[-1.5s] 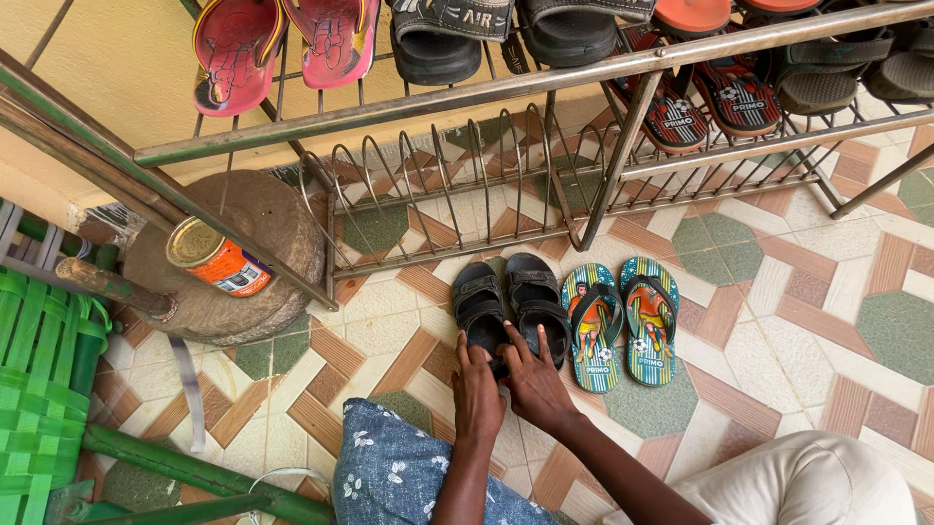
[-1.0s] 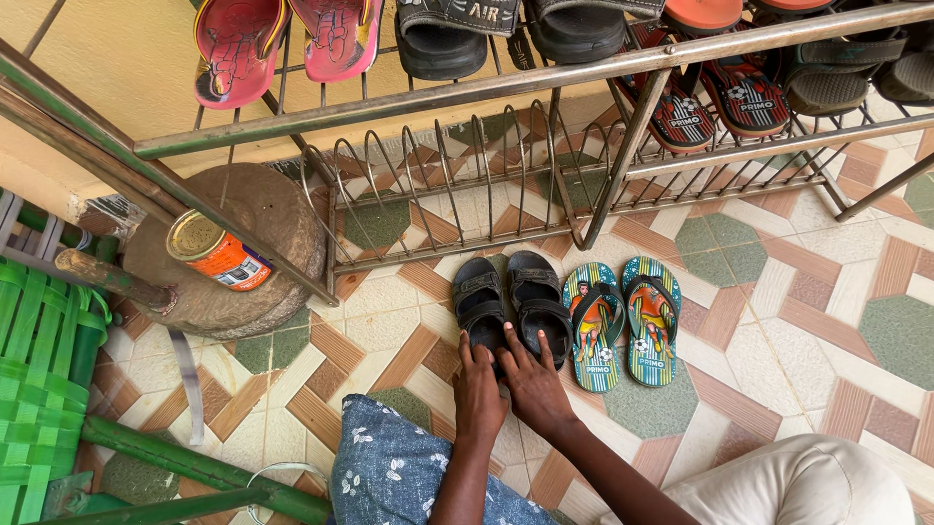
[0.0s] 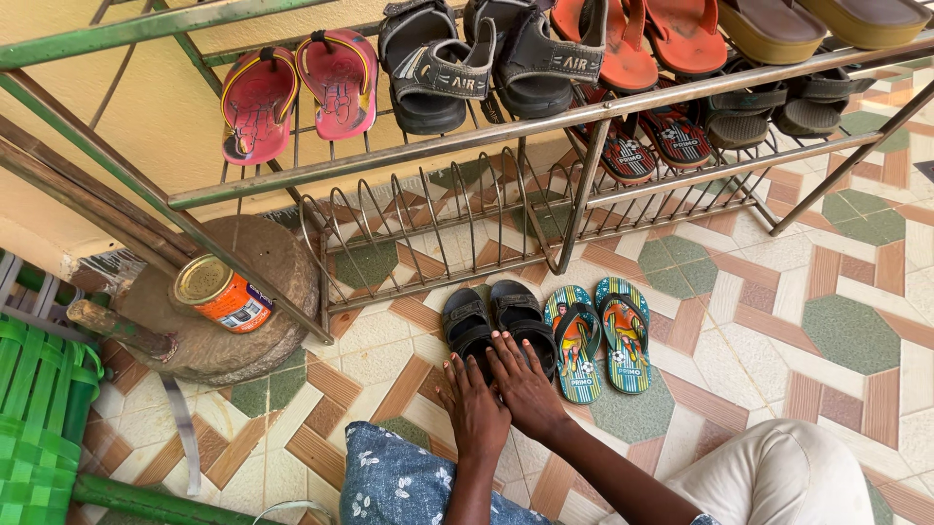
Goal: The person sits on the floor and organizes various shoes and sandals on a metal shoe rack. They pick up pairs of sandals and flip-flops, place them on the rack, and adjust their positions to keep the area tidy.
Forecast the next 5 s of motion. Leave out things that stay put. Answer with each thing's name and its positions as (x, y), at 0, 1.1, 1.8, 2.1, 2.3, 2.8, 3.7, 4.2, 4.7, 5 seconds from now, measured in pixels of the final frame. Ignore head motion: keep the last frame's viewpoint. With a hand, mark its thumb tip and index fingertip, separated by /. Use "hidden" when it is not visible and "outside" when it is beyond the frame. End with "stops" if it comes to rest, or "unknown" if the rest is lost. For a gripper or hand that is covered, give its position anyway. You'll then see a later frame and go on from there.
left hand: (496, 386)/(466, 357) (484, 311)/(450, 264) (440, 197)/(386, 132) (416, 139)/(354, 44) (409, 104)/outside (397, 17)/outside outside (444, 7)/outside (602, 141)/(622, 76) (668, 194)/(689, 143)
right hand: (495, 387)/(491, 346) (485, 303)/(492, 244) (444, 195)/(445, 111) (421, 131)/(418, 24) (420, 99)/outside (410, 28)/outside outside (476, 5)/outside (627, 132)/(631, 79) (689, 191)/(700, 138)

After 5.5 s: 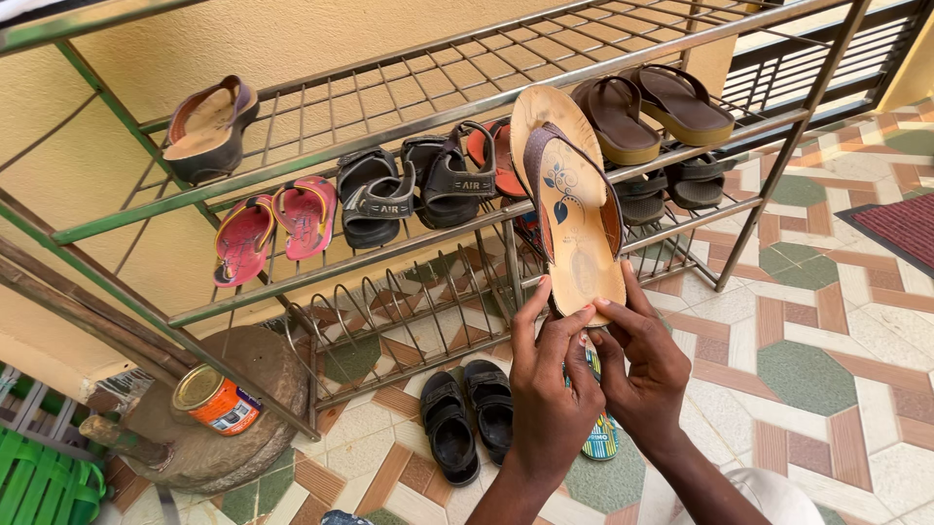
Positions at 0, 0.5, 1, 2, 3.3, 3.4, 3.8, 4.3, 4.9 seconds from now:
tan wedge flip-flop with brown straps: (568, 201) (632, 256) (644, 300) (667, 320) (669, 339) (670, 340) (670, 341) (673, 338) (677, 351)
left hand: (578, 336)/(589, 308) (627, 367)/(639, 344) (638, 392)/(648, 371) (659, 380)/(666, 362) (657, 399)/(662, 382) (656, 401)/(661, 384) (660, 400)/(656, 382) (658, 394)/(651, 376) (637, 401)/(622, 368)
right hand: (602, 333)/(602, 302) (650, 372)/(651, 342) (657, 400)/(658, 373) (675, 385)/(674, 366) (669, 404)/(675, 386) (668, 407)/(675, 390) (669, 407)/(675, 392) (663, 397)/(676, 376) (640, 407)/(657, 374)

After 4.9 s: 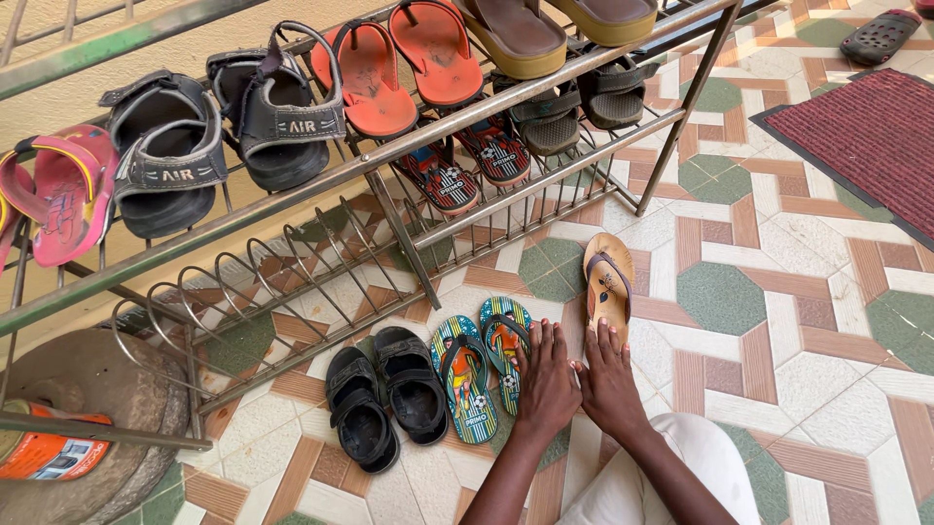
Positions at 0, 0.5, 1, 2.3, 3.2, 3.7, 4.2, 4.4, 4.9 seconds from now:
left hand: (572, 361)/(554, 326) (530, 381)/(502, 340) (453, 398)/(421, 354) (160, 334)/(47, 293) outside outside outside outside outside
right hand: (576, 364)/(592, 326) (536, 381)/(548, 336) (464, 390)/(470, 338) (174, 325)/(153, 244) outside outside outside outside outside

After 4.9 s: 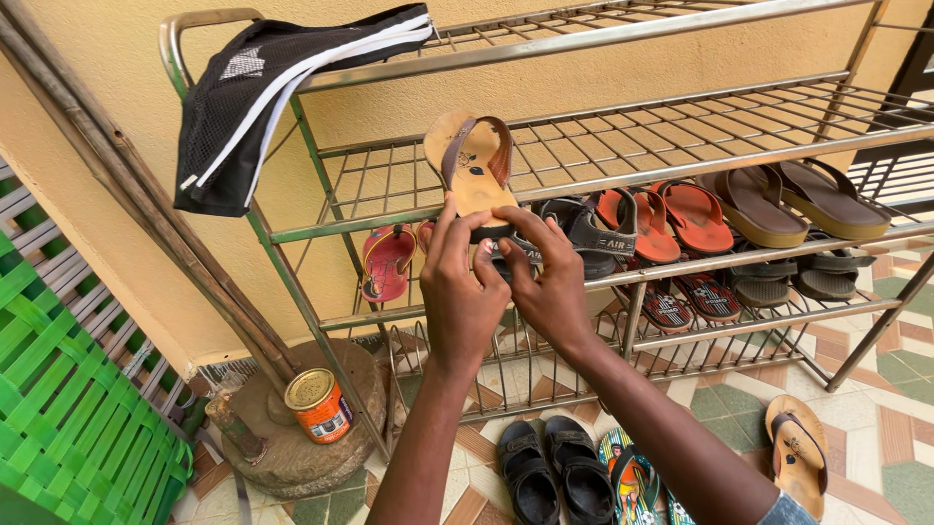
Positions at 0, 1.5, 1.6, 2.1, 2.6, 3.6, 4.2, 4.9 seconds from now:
tan wedge flip-flop with brown straps: (471, 174) (815, 316) (816, 332) (778, 373) (769, 390) (728, 416) (720, 422) (720, 424)
left hand: (481, 245)/(482, 215) (786, 430)/(805, 408) (790, 439)/(807, 419) (754, 454)/(767, 441) (739, 467)/(752, 458) (714, 479)/(719, 464) (714, 494)/(719, 478) (723, 507)/(719, 482)
right hand: (504, 244)/(500, 212) (800, 439)/(814, 409) (804, 448)/(813, 419) (777, 465)/(777, 441) (759, 481)/(761, 458) (736, 485)/(732, 463) (735, 501)/(724, 475) (732, 506)/(723, 482)

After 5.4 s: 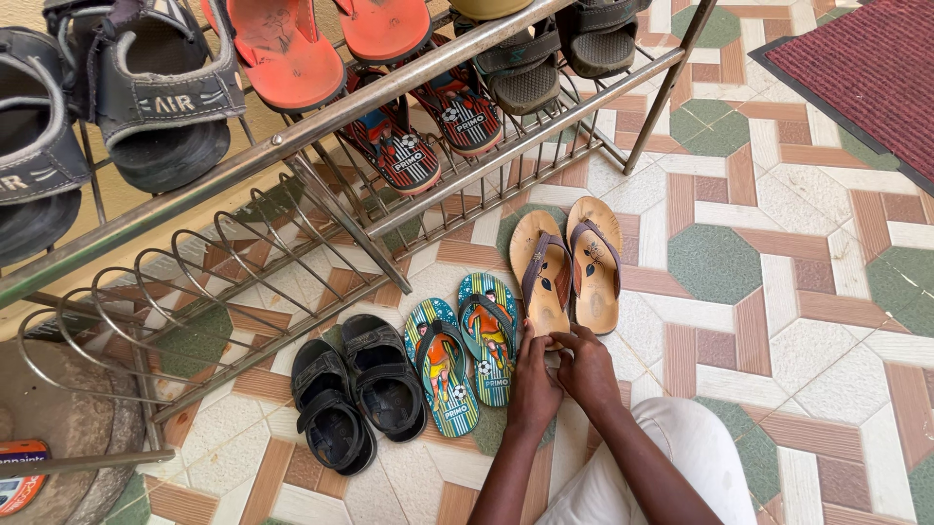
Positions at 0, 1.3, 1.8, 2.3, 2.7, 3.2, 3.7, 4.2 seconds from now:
tan wedge flip-flop with brown straps: (541, 273) (544, 294) stops
left hand: (559, 373)/(547, 338) (537, 381)/(516, 338) (502, 411)/(475, 366) (442, 436)/(410, 392) (402, 452)/(366, 410) (375, 463)/(335, 428) (372, 470)/(334, 437) (366, 476)/(340, 454)
right hand: (567, 355)/(554, 334) (538, 363)/(550, 322) (504, 395)/(512, 350) (445, 417)/(448, 371) (403, 434)/(402, 387) (370, 461)/(348, 417) (366, 464)/(342, 429) (378, 471)/(356, 443)

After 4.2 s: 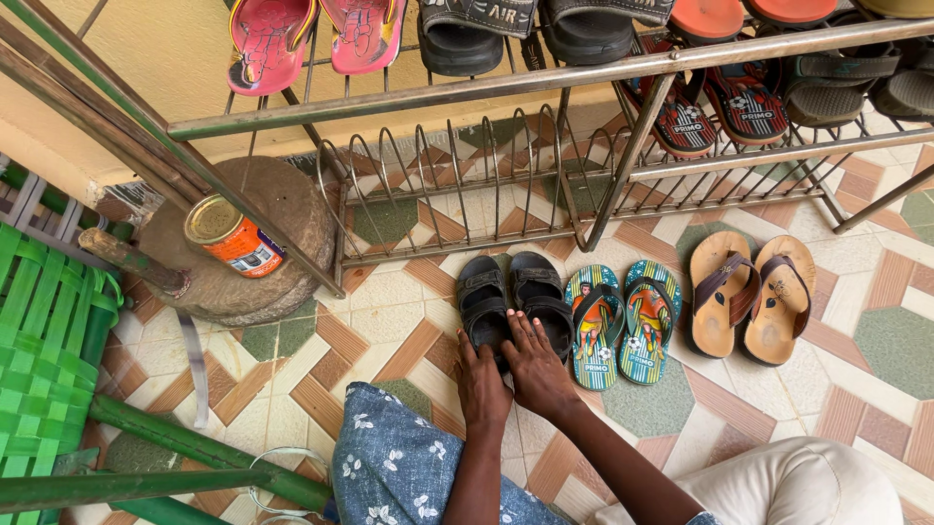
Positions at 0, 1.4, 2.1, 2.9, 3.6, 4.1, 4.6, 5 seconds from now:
black strapped sandal: (485, 309) (461, 296) (414, 251) (222, 85) outside outside outside outside
left hand: (501, 378)/(486, 351) (484, 390)/(466, 348) (453, 392)/(434, 350) (344, 300)/(284, 234) (246, 61)/outside outside outside outside
right hand: (520, 376)/(509, 347) (498, 386)/(483, 337) (475, 378)/(448, 333) (388, 286)/(314, 214) (295, 61)/outside outside outside outside

